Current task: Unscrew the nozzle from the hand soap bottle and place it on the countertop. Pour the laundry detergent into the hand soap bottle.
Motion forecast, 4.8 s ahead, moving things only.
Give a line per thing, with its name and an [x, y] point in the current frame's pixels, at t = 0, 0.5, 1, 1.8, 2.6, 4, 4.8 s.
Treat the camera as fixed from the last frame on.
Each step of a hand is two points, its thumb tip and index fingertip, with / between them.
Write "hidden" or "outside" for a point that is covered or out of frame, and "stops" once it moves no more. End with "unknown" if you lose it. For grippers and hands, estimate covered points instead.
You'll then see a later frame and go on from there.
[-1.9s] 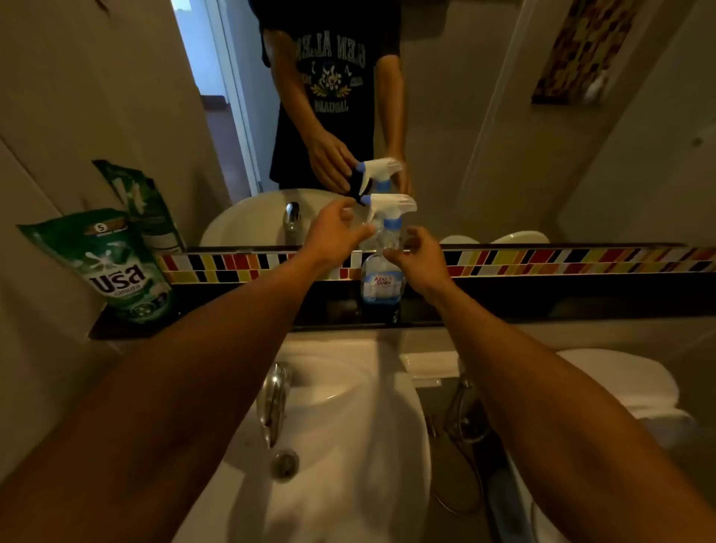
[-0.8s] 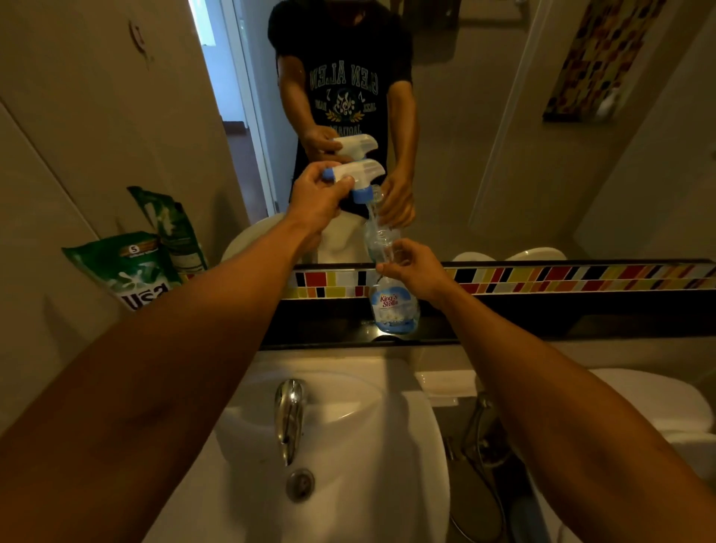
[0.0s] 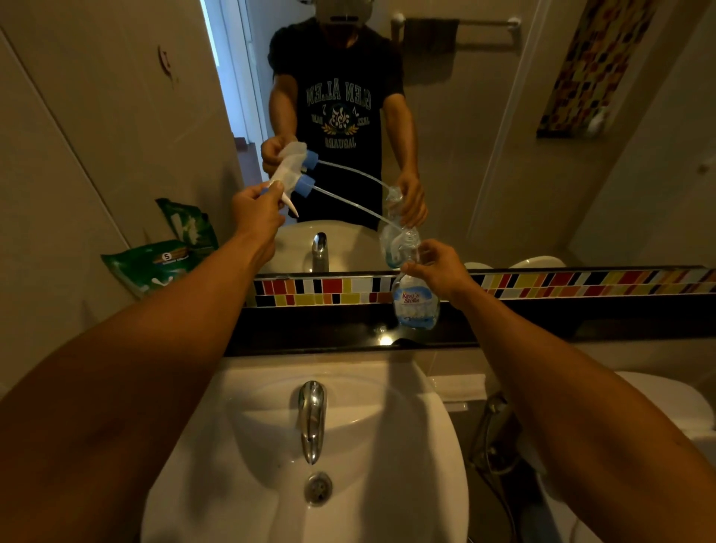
clear spray bottle with blue label: [415, 290] [414, 290] [392, 293] [323, 301] [328, 293] stops
white and blue spray nozzle with tube: [290, 175] [266, 203] [253, 254] [272, 320] [269, 319] [269, 319] hidden
green laundry detergent pouch: [153, 269] [153, 269] [153, 269] [153, 269] [153, 269] [159, 291] [236, 293]
left hand: [278, 186]/[281, 188] [257, 214]/[263, 215] [249, 265]/[254, 265] [270, 334]/[267, 332] [252, 327]/[246, 329] [133, 301]/[138, 299] [211, 279]/[217, 272]
right hand: [404, 265]/[409, 252] [400, 270]/[406, 255] [390, 271]/[394, 257] [321, 286]/[324, 269] [323, 301]/[331, 286] [205, 286]/[196, 286] [282, 288]/[276, 293]

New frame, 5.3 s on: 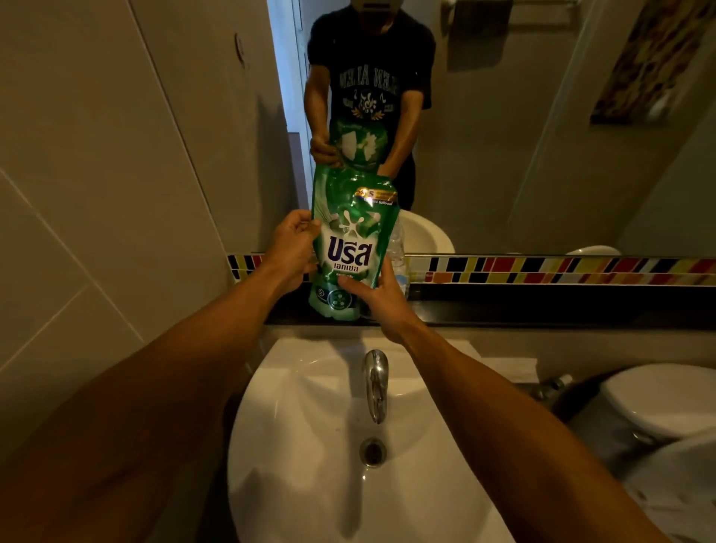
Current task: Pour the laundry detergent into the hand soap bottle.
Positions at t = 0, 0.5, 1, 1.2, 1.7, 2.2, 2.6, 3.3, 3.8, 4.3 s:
left hand: [319, 223]/[323, 221] [317, 225]/[317, 207] [322, 224]/[326, 198] [324, 225]/[328, 198] [324, 222]/[330, 198] [325, 217]/[331, 192] [325, 215]/[331, 192] [325, 213]/[332, 189] [325, 209]/[332, 184] [325, 206]/[333, 181]
right hand: [339, 282]/[363, 248] [337, 286]/[378, 239] [339, 281]/[377, 237] [339, 281]/[379, 243] [335, 278]/[376, 243] [338, 275]/[378, 239] [336, 273]/[371, 242] [334, 272]/[367, 244] [328, 269]/[363, 242] [328, 267]/[362, 239]

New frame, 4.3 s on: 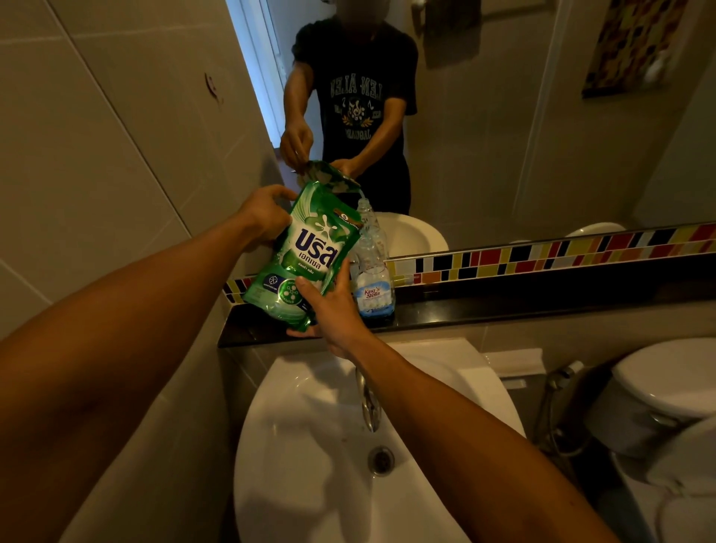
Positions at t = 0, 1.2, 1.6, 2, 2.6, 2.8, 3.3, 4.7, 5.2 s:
green laundry detergent pouch: [307, 254] [300, 250] [299, 249] [298, 249] [297, 247] [298, 246] [299, 246] [330, 281] [288, 267]
left hand: [289, 226]/[296, 200] [285, 217]/[293, 192] [286, 214]/[293, 191] [286, 214]/[295, 190] [287, 210]/[296, 187] [286, 208]/[294, 185] [289, 208]/[298, 185] [302, 271]/[308, 261] [263, 262]/[264, 257]
right hand: [295, 284]/[330, 253] [288, 279]/[330, 251] [286, 279]/[327, 252] [285, 278]/[324, 251] [285, 275]/[316, 249] [285, 274]/[316, 248] [286, 272]/[318, 248] [360, 290]/[354, 291] [332, 279]/[324, 280]

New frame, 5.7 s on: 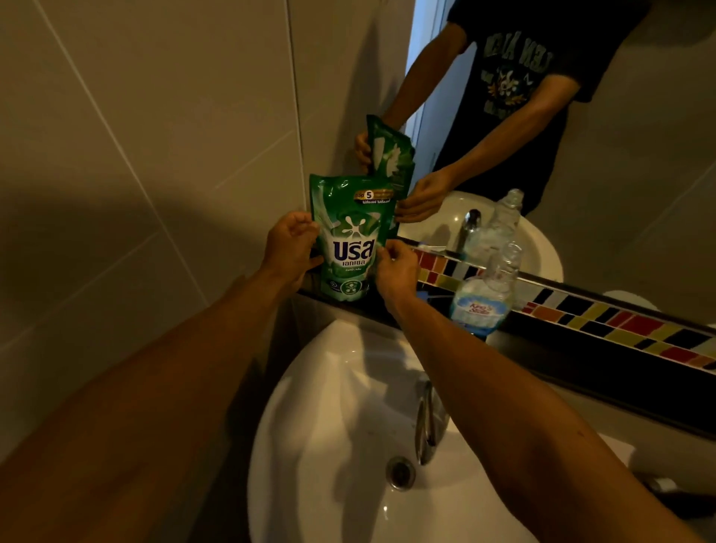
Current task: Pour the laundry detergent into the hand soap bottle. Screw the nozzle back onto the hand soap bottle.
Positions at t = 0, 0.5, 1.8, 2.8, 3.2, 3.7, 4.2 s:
clear spray bottle with blue label: [487, 294] [487, 294] [487, 294] [509, 313] [546, 356] [545, 397] [530, 390]
white and blue spray nozzle with tube: [422, 296] [422, 296] [412, 297] [403, 269] [398, 209] [394, 191] [440, 192]
green laundry detergent pouch: [352, 237] [327, 233] stops
left hand: [318, 228]/[319, 224] [299, 229]/[295, 221] [410, 298]/[391, 279] [411, 277]/[403, 274] [406, 222]/[397, 206] [400, 205]/[390, 178] [443, 216]/[440, 176]
right hand: [381, 249]/[375, 246] [359, 242]/[352, 243] [496, 299]/[536, 275] [511, 288]/[524, 264] [540, 326]/[567, 290] [532, 368]/[559, 327] [514, 358]/[534, 309]

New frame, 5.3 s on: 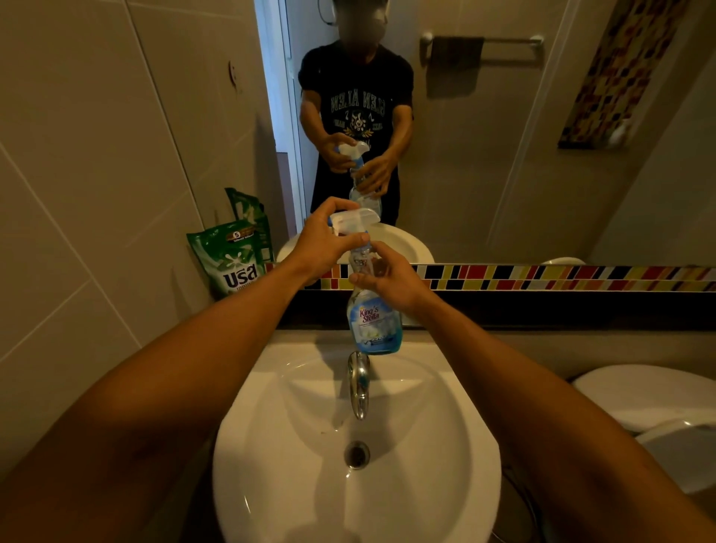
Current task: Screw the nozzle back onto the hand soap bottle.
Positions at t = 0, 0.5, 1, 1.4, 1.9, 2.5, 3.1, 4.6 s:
left hand: [368, 237]/[356, 210] [371, 232]/[362, 202] [371, 231]/[362, 196] [369, 229]/[359, 197] [366, 226]/[358, 197] stops
right hand: [351, 276]/[357, 246] [356, 273]/[360, 251] [355, 269]/[359, 252] [353, 269]/[357, 252] [352, 268]/[356, 251] [351, 270]/[355, 254] [352, 270]/[356, 255] [361, 277]/[364, 260]

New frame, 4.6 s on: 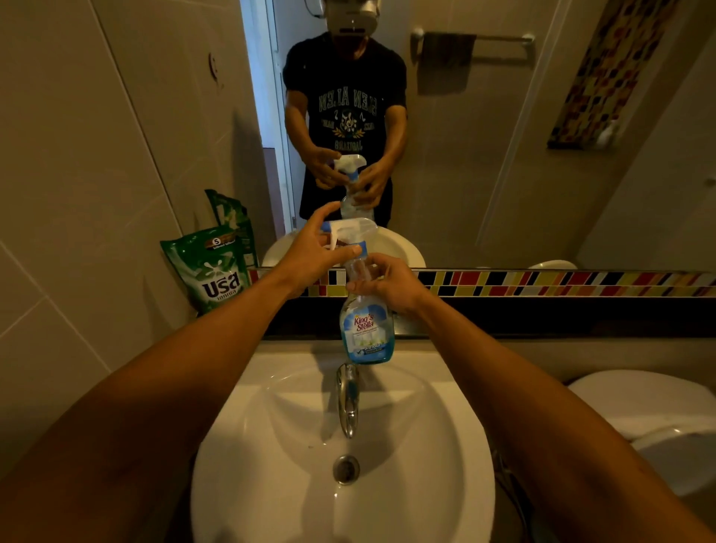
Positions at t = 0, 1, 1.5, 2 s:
clear spray bottle with blue label: [365, 316] [426, 286] [436, 284] [434, 283]
white and blue spray nozzle with tube: [352, 231] [431, 235] [440, 234] [443, 232]
left hand: [358, 248]/[342, 207] [412, 292]/[415, 287] [424, 291]/[426, 286] [409, 287]/[399, 280]
right hand: [350, 289]/[353, 271] [422, 271]/[423, 252] [433, 268]/[435, 251] [454, 255]/[470, 235]

